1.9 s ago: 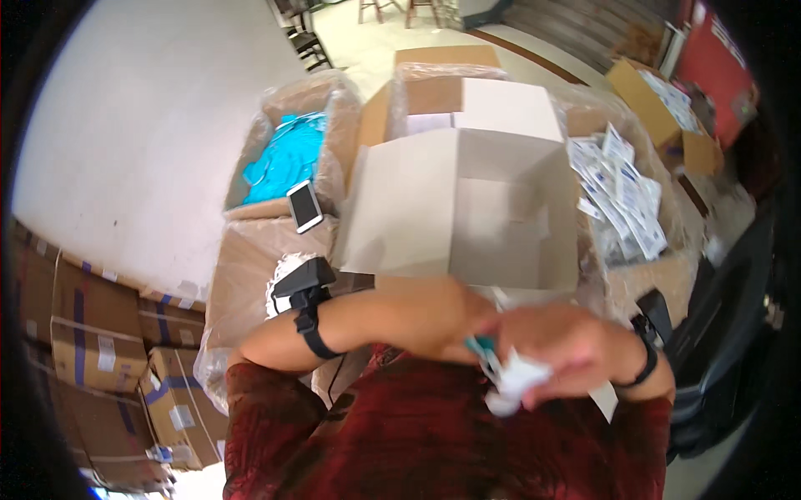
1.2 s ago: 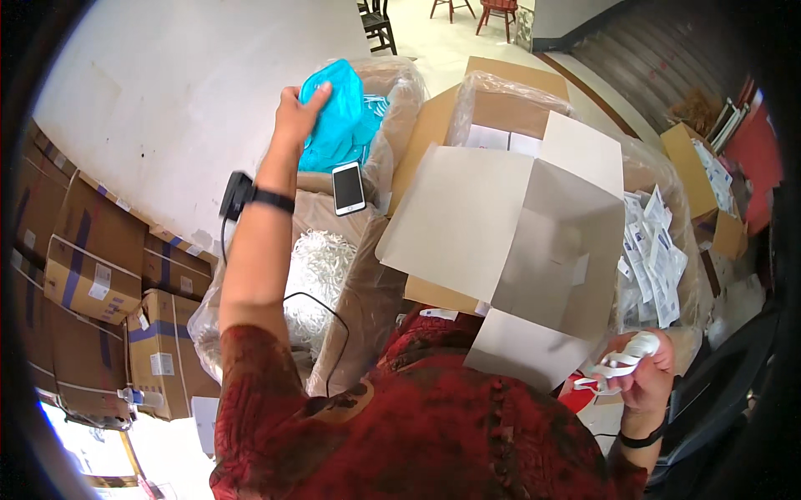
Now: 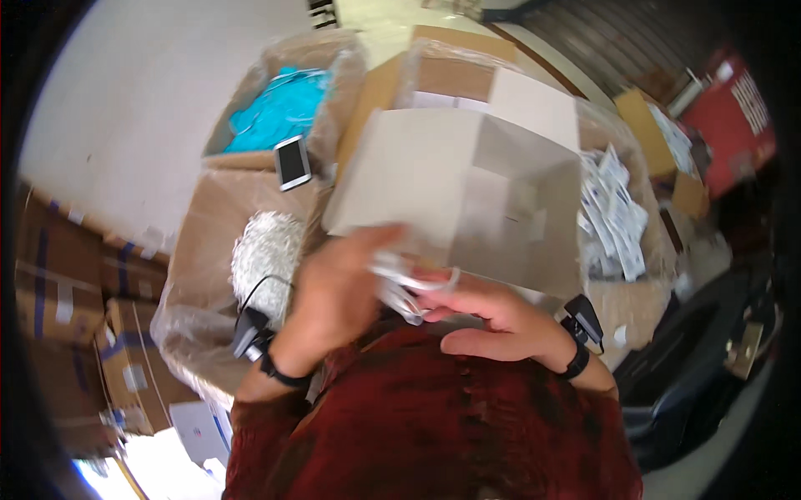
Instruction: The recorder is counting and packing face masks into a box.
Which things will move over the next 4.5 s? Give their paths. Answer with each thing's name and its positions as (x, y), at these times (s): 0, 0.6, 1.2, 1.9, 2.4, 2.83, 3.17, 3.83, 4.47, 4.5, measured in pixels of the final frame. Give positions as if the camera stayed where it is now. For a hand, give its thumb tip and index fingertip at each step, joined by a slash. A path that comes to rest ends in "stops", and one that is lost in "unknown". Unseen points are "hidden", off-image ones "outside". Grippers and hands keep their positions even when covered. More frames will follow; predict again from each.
white mask box with blue stripe: (491, 197) (491, 197) (480, 176) (484, 121) (335, 134) (109, 332) (145, 431) hidden hidden hidden
left hand: (374, 270)/(384, 231) (379, 209)/(382, 190) (494, 254)/(517, 215) (395, 179)/(359, 118) (312, 187)/(320, 168) (129, 382)/(119, 364) (180, 462)/(179, 457) (145, 364)/(142, 365) (292, 210)/(292, 204) (282, 209)/(283, 203)
right hand: (446, 344)/(416, 289) (578, 269)/(575, 255) (533, 267)/(525, 247) (558, 175)/(570, 140) (461, 212)/(419, 190) (411, 243)/(381, 203) (402, 255)/(375, 231) (441, 268)/(434, 251) (507, 253)/(505, 241) (510, 253)/(507, 241)

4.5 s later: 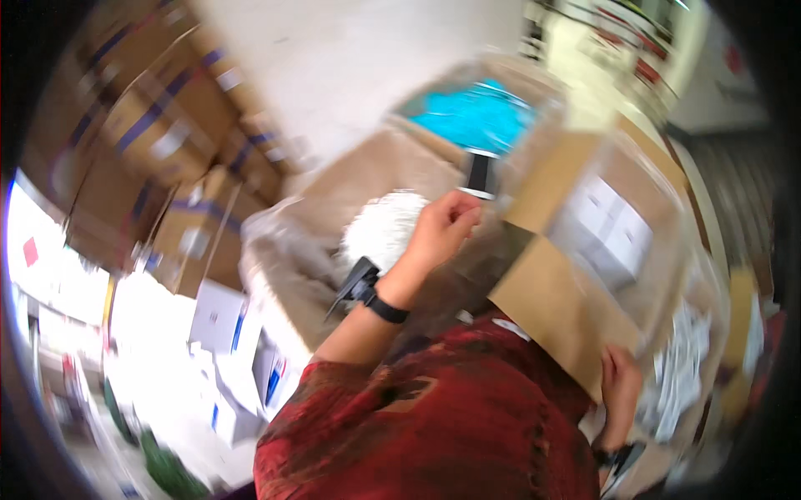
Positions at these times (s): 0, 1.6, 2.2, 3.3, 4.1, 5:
left hand: (475, 213)/(476, 208) (321, 493)/(314, 480) (352, 466)/(362, 448) (363, 459)/(371, 450) (156, 274)/(150, 283) (151, 245)/(140, 244)
right hand: (607, 357)/(610, 346) (601, 314)/(598, 307) (574, 312)/(571, 305) (545, 318)/(542, 311) (299, 338)/(284, 325) (302, 333)/(295, 325)

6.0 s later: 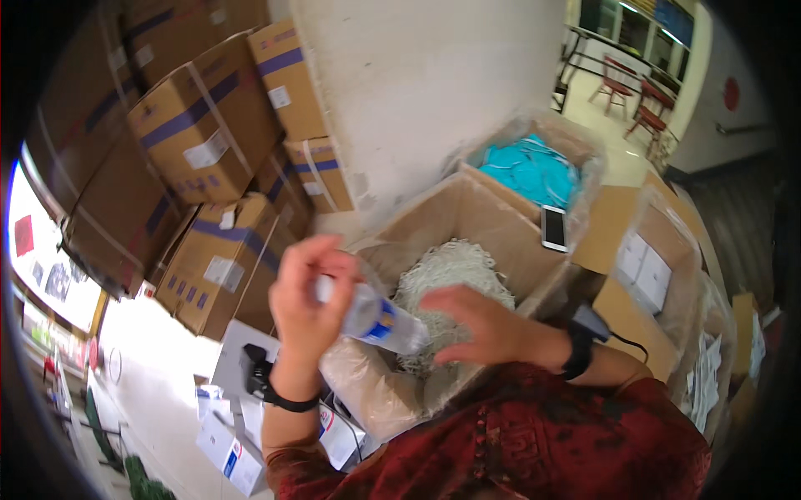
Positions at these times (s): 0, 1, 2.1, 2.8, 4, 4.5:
clear water bottle with blue label: (378, 319) (686, 361) (724, 405) hidden hidden hidden
white bottle cap: (324, 289) (748, 346) (660, 306) (634, 301) (656, 305) (647, 302)
left hand: (348, 270)/(332, 241) (732, 372)/(738, 340) (664, 303)/(649, 293) (640, 301)/(626, 292) (662, 289)/(649, 287) (649, 300)/(642, 292)
right hand: (442, 362)/(424, 303) (674, 393)/(695, 338) unknown

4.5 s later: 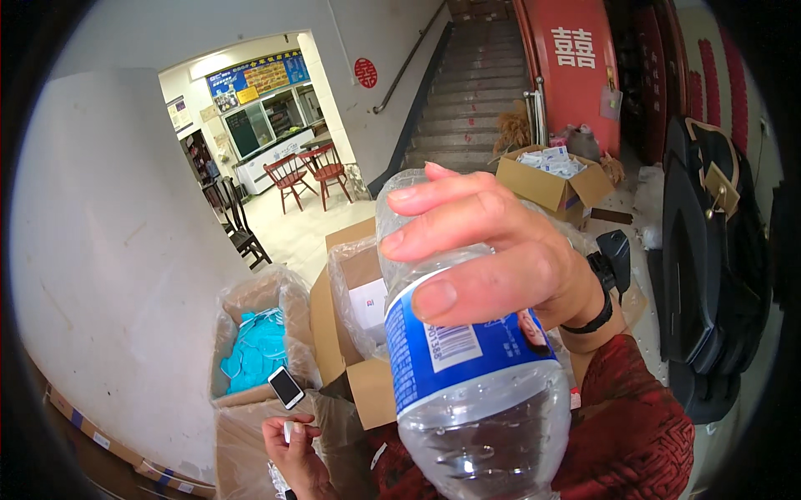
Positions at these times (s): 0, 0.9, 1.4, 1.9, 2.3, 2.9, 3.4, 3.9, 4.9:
clear water bottle with blue label: (461, 343) (481, 338) (481, 338) (480, 337) (480, 337) (478, 345) (461, 374) (387, 385) (390, 408)
white bottle cap: (289, 431) (290, 430) (291, 429) (291, 431) (291, 430) (294, 426) (299, 414) (335, 383) (340, 382)
left hand: (297, 423)/(290, 422) (298, 422)/(292, 420) (298, 421)/(292, 420) (299, 422)/(292, 421) (299, 423)/(292, 421) (299, 422)/(291, 413) (305, 416)/(295, 397) (358, 391)/(333, 354) (364, 396)/(329, 366)

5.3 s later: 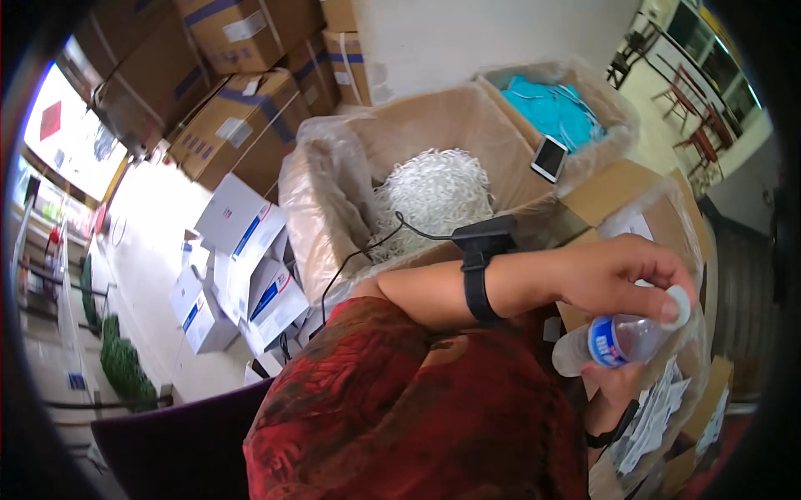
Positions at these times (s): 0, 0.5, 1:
clear water bottle with blue label: (611, 341) (577, 304) (441, 215)
white bottle cap: (676, 307) (625, 262) (461, 172)
left hand: (664, 332)/(683, 306) (621, 309)/(635, 261) (471, 229)/(476, 167)
right hand: (585, 368)/(622, 308) (565, 327)/(605, 261) (536, 273)/(561, 211)

